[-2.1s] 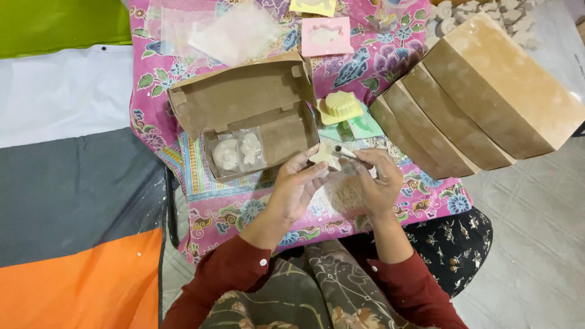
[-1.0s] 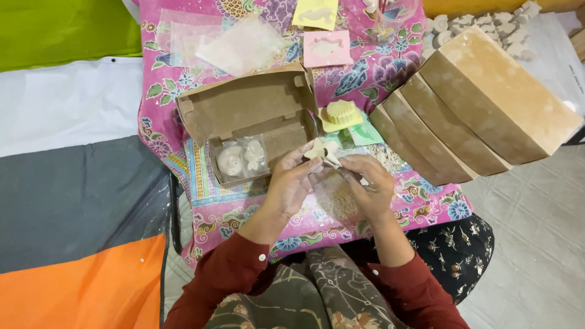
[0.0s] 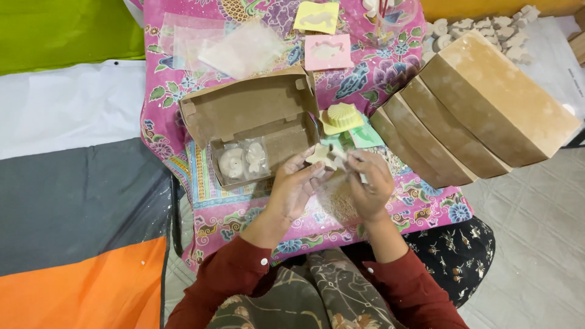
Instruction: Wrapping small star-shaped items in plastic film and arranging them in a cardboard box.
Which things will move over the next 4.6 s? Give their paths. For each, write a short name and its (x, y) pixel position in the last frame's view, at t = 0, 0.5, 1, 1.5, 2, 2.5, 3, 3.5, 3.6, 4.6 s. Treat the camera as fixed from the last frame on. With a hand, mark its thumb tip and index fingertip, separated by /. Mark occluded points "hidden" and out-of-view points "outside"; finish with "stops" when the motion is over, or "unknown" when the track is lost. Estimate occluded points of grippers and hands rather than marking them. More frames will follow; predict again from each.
left hand: (323, 166)/(318, 149) (320, 164)/(314, 147) (320, 166)/(316, 149) (320, 163)/(320, 148) (323, 163)/(321, 156) (322, 162)/(320, 155) (321, 160)/(320, 153) (322, 162)/(321, 153) (322, 163)/(322, 155) (326, 153)/(324, 137)
right hand: (348, 163)/(346, 162) (334, 172)/(337, 170) (333, 176)/(340, 172) (342, 165)/(342, 168) (345, 164)/(348, 166) (342, 165)/(342, 166) (338, 173)/(343, 171) (336, 175)/(343, 172) (342, 175)/(349, 171) (348, 162)/(351, 168)

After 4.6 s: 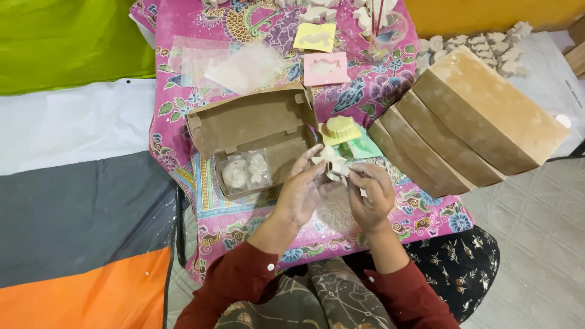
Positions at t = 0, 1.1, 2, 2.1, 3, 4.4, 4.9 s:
white plaster star: (330, 160) (325, 162) (325, 162) (325, 160) (322, 162) (318, 160) (311, 159)
rolled sandpaper tube: (346, 175) (346, 171) (340, 174) (338, 172) (341, 178) (338, 178) (326, 187)
left hand: (325, 162)/(323, 148) (317, 164)/(316, 158) (317, 163)/(320, 155) (318, 161)/(320, 157) (316, 162)/(318, 154) (308, 161)/(304, 167) (306, 160)/(300, 168)
right hand: (347, 171)/(349, 176) (338, 174)/(345, 172) (342, 170)/(341, 179) (339, 169)/(338, 177) (332, 180)/(337, 180) (331, 177)/(337, 179) (320, 190)/(325, 190)

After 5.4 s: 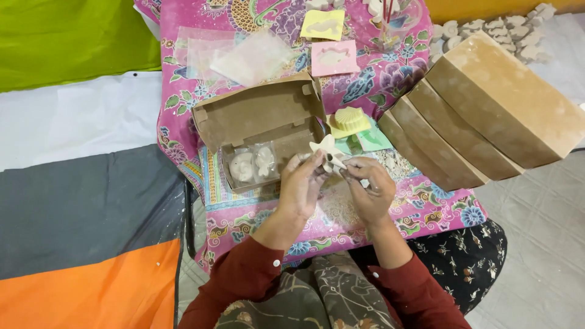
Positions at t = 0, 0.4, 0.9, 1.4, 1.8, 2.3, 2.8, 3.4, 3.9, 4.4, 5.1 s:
white plaster star: (327, 151) (325, 149) (309, 155) (315, 156) (319, 159) (320, 162) (321, 161) (321, 164) (324, 162) (323, 166) (325, 172)
rolled sandpaper tube: (346, 169) (351, 167) (346, 163) (339, 172) (345, 168) (343, 162) (336, 186) (348, 166) (343, 170) (336, 175) (350, 172)
left hand: (319, 151)/(313, 158) (317, 151)/(317, 143) (308, 152)/(306, 148) (288, 144)/(312, 150) (294, 144)/(316, 149) (296, 146)/(316, 151) (290, 143)/(316, 149) (297, 143)/(317, 153) (311, 144)/(325, 151) (308, 144)/(333, 151) (315, 155)/(342, 144)
right hand: (341, 169)/(345, 171) (344, 169)/(352, 170) (340, 166)/(348, 167) (325, 170)/(329, 172) (338, 167)/(340, 170) (336, 164)/(339, 167) (325, 183)/(327, 185) (344, 170)/(346, 170) (342, 174)/(353, 173) (329, 176)/(333, 176) (347, 174)/(347, 173)

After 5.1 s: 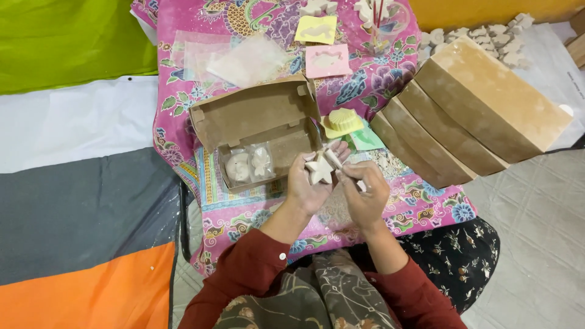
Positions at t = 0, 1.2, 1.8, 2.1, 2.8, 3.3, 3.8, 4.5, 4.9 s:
white plaster star: (320, 170) (313, 163) (329, 162) (333, 162) (345, 163) (386, 153) (384, 159) (387, 179) (377, 177)
clear plastic bag: (249, 62) (249, 62) (249, 62) (249, 62) (249, 62) (249, 62) (249, 62) (251, 57) (239, 35)
left hand: (309, 153)/(336, 142) (305, 146)/(314, 146) (325, 158)/(327, 162) (351, 164)/(350, 166) (362, 164)/(351, 160) (392, 191)/(379, 165) (396, 201)/(381, 151) (238, 78)/(220, 53) (214, 41)/(215, 34)
right hand: (341, 171)/(341, 170) (338, 156)/(335, 149) (350, 174)/(341, 167) (336, 142)/(332, 154) (353, 163)/(343, 140) (402, 136)/(386, 139) (395, 142)/(375, 142) (395, 165)/(387, 166) (385, 163)/(376, 166)

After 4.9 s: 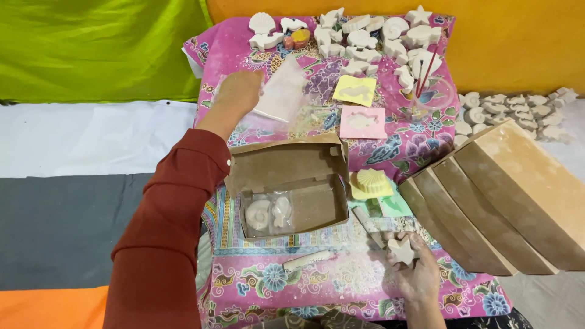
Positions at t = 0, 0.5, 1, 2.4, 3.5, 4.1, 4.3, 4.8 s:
white plaster star: (401, 250) (397, 245) hidden hidden hidden (421, 282) (415, 273) (365, 256)
clear plastic bag: (279, 90) (299, 43) (339, 219) (356, 289) (346, 290) (357, 258) (361, 258) (355, 271)
left hand: (254, 92)/(257, 85) (284, 41)/(267, 45) (361, 184)/(356, 198) (375, 286)/(358, 255) (345, 263)/(357, 247) (341, 255)/(350, 241) (343, 256)/(354, 243) (345, 271)/(349, 249)
right hand: (411, 236)/(401, 238) (399, 239)/(390, 230) (371, 238)/(358, 214) (383, 307)/(381, 292) (371, 312)/(372, 296) (462, 270)/(398, 247) (424, 278)/(393, 228) (369, 269)/(381, 255)

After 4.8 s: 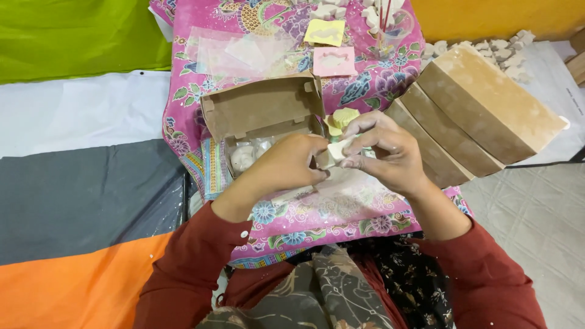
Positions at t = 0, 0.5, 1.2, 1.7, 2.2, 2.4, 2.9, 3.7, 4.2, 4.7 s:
white plaster star: (336, 154) (324, 146) (310, 152) (329, 141) (327, 148) (323, 152) (317, 148) (310, 154) (313, 148) (259, 53)
clear plastic bag: (331, 175) (325, 170) (322, 138) (330, 109) (310, 113) (302, 117) (287, 114) (339, 137) (336, 124) (248, 24)
left hand: (323, 179)/(325, 162) (314, 171)/(319, 154) (318, 141)/(332, 124) (323, 78)/(330, 37) (319, 160)/(319, 152) (326, 166)/(322, 153) (324, 161)/(317, 143) (319, 170)/(316, 146) (319, 169)/(313, 165) (245, 26)/(217, 43)
right hand: (340, 164)/(349, 150) (337, 151)/(335, 151) (356, 135)/(350, 128) (322, 155)/(330, 138) (323, 158)/(345, 119) (330, 151)/(337, 140) (329, 150)/(337, 148) (374, 135)/(361, 118) (338, 142)/(329, 109) (249, 3)/(269, 22)

